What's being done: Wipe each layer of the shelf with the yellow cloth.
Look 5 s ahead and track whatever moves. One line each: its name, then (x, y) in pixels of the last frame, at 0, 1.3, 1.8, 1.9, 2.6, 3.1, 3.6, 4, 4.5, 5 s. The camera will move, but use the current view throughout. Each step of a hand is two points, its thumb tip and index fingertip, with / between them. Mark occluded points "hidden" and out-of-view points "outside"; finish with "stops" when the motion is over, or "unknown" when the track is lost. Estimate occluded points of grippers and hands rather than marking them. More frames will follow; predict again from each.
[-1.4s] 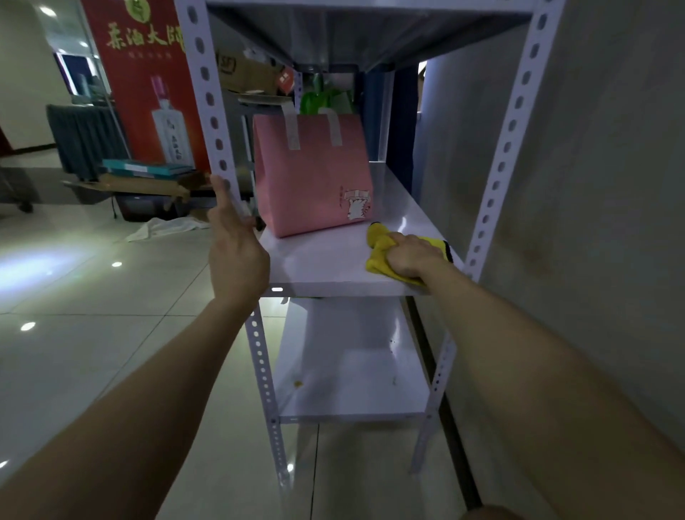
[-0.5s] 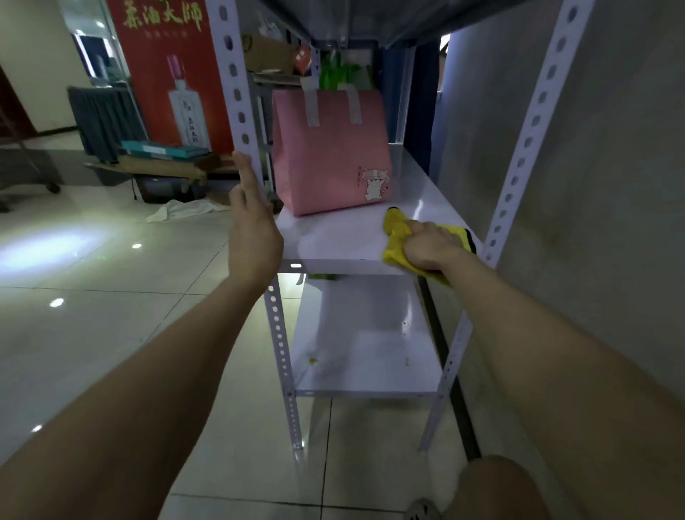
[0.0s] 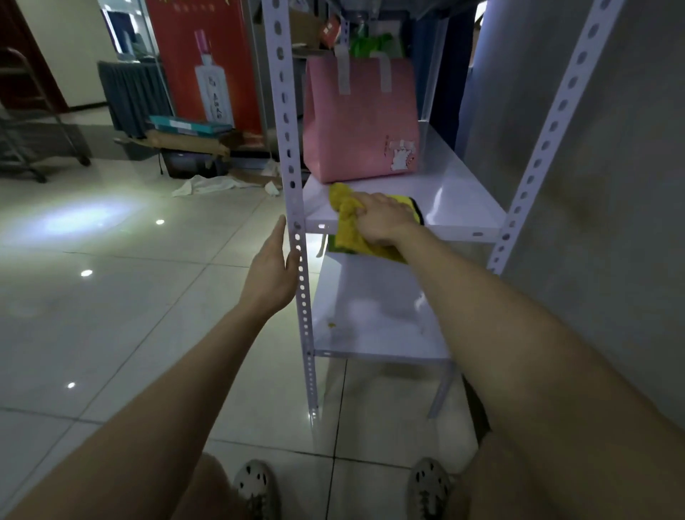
yellow cloth with black trim: (366, 223) (332, 318) (362, 293) (348, 309) (426, 340) (398, 289) (410, 297) (363, 304) (423, 326) (351, 330)
left hand: (294, 245)/(284, 210) (305, 276)/(285, 265) (307, 277)/(284, 268) (308, 276)/(285, 263) (354, 377)/(352, 329) (354, 379)/(353, 322) (354, 380)/(352, 321) (343, 378)/(337, 334) (315, 341)/(304, 325) (312, 294)/(298, 286)
right hand: (358, 207)/(355, 194) (315, 324)/(310, 307) (351, 294)/(352, 279) (340, 314)/(337, 297) (418, 334)/(419, 318) (383, 290)/(390, 275) (403, 294)/(406, 280) (349, 307)/(351, 289) (414, 323)/(418, 307) (343, 333)/(341, 317)

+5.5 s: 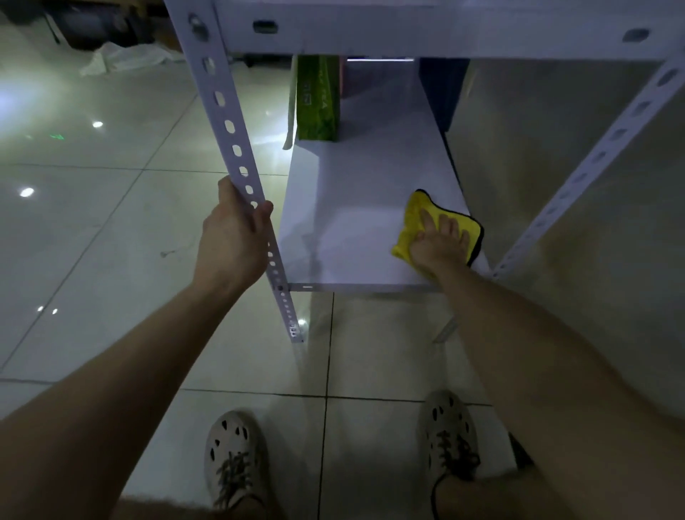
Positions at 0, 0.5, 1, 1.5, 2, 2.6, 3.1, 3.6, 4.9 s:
yellow cloth with black trim: (437, 234) (313, 211) (341, 244) (402, 274) (399, 245) (364, 249) (363, 244) (351, 241) (379, 258)
left hand: (263, 199)/(245, 193) (260, 203)/(246, 194) (264, 202)/(248, 194) (287, 264)/(263, 256) (394, 295)/(382, 293) (310, 215)/(309, 223) (304, 200)/(297, 209) (272, 208)/(269, 220) (362, 189)/(370, 173)
right hand: (420, 231)/(426, 211) (304, 213)/(301, 192) (318, 261)/(319, 224) (388, 269)/(384, 244) (401, 206)/(438, 176) (399, 252)/(399, 242) (417, 227)/(395, 249) (413, 214)/(393, 206) (422, 268)/(434, 274)

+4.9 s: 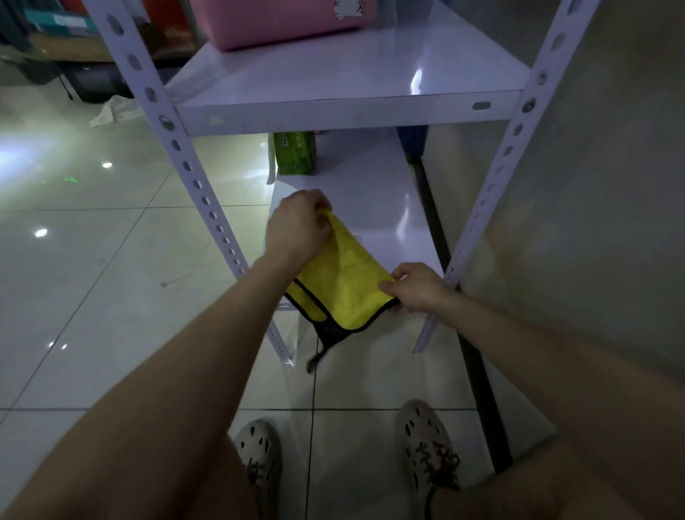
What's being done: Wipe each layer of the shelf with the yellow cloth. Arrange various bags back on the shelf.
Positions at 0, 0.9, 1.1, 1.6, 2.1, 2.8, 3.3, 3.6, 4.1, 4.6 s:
left hand: (319, 222)/(326, 207) (315, 298)/(309, 302) (315, 289)/(310, 291) (284, 339)/(280, 320) (148, 451)/(148, 433) (4, 407)/(21, 374) unknown
right hand: (380, 285)/(390, 289) (367, 307)/(362, 285) (363, 310)/(360, 286) (338, 342)/(336, 312) (257, 459)/(258, 391) (96, 369)/(120, 323) unknown

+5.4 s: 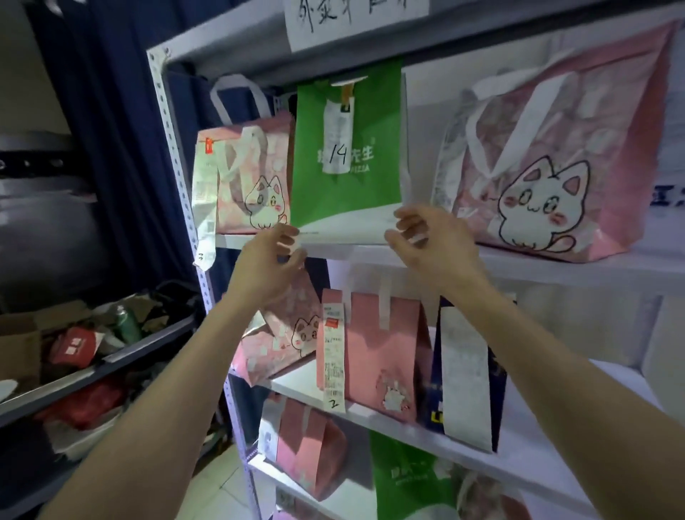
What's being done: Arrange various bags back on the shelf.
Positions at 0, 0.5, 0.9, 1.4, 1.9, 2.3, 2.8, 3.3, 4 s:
green pizza bag labeled 14: (349, 155) (345, 158) (331, 160) (425, 331) (627, 465) (614, 394) (610, 395) (618, 401) (618, 401)
pink patterned cat bag labeled 1: (551, 161) (551, 161) (551, 161) (551, 161) (551, 161) (551, 161) (551, 161) (551, 161) (533, 159)
left hand: (304, 251)/(297, 234) (320, 211)/(307, 184) (286, 235)/(285, 197) (347, 419)/(355, 372) (516, 493)/(533, 470) (531, 424)/(543, 407) (527, 445)/(531, 418) (488, 399)/(498, 381) (456, 192)/(431, 177)
right hand: (388, 232)/(396, 215) (369, 199)/(394, 182) (384, 209)/(392, 187) (552, 460)/(524, 406) outside outside/(680, 454) outside (653, 424)/(664, 405) (542, 215)/(605, 190)

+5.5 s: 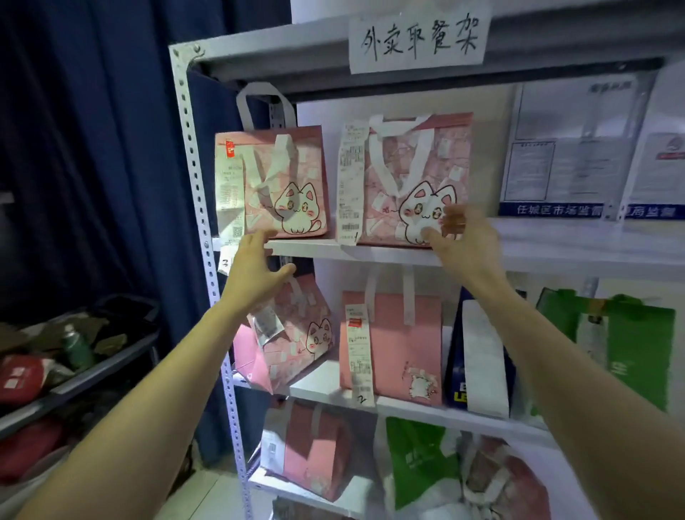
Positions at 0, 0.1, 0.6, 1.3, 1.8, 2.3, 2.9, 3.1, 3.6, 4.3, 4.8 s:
pink patterned cat bag labeled 1: (409, 182) (409, 182) (409, 182) (409, 182) (409, 182) (409, 182) (409, 182) (409, 182) (409, 182) (387, 182) (295, 184)
pink patterned cat bag labeled 3: (273, 182) (273, 182) (295, 187) (292, 183) (355, 199) (587, 185) (604, 156) (592, 185) (600, 184) stops
left hand: (293, 265)/(277, 231) (277, 262)/(261, 230) (240, 223)/(219, 187) (232, 228)/(200, 175) (272, 282)/(229, 203) (535, 264)/(496, 177) (593, 215)/(557, 156) (589, 240)/(558, 179) (563, 216)/(529, 166) (367, 223)/(339, 184) (271, 234)/(248, 191)
right hand: (423, 228)/(444, 212) (391, 227)/(408, 211) (278, 218)/(306, 178) (273, 225)/(313, 205) (337, 291)/(406, 242) (643, 292)/outside (683, 221)/outside (657, 242)/outside (661, 197)/outside (400, 233)/(435, 192) (292, 233)/(322, 196)

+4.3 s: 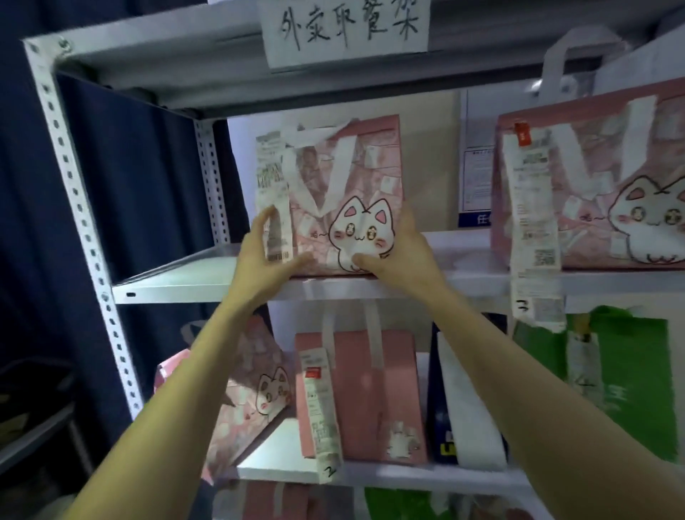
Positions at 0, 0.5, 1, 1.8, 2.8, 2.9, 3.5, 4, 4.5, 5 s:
pink patterned cat bag labeled 1: (334, 198) (227, 209) (236, 221) stops
pink patterned cat bag labeled 3: (597, 182) (597, 182) (597, 182) (597, 182) (550, 184) (552, 185) (573, 195) stops
plain pink bag labeled 2: (360, 397) (360, 397) (360, 397) (360, 397) (360, 397) (360, 397) (360, 397) (354, 392) (339, 425) (365, 414)
left hand: (312, 250)/(274, 205) (193, 274)/(159, 221) (183, 262)/(152, 211) (546, 248)/(507, 195) (494, 242)/(497, 198) (497, 242)/(498, 199) (343, 333)/(338, 312) (316, 426)/(301, 386) (285, 464)/(273, 400) (283, 457)/(253, 371)
right hand: (354, 260)/(391, 207) (220, 270)/(255, 222) (214, 263)/(263, 214) (674, 215)/outside (674, 222)/(651, 240) (669, 225)/(656, 230) (479, 367)/(481, 344) (381, 419)/(411, 394) (385, 465)/(413, 398) (425, 463)/(466, 385)

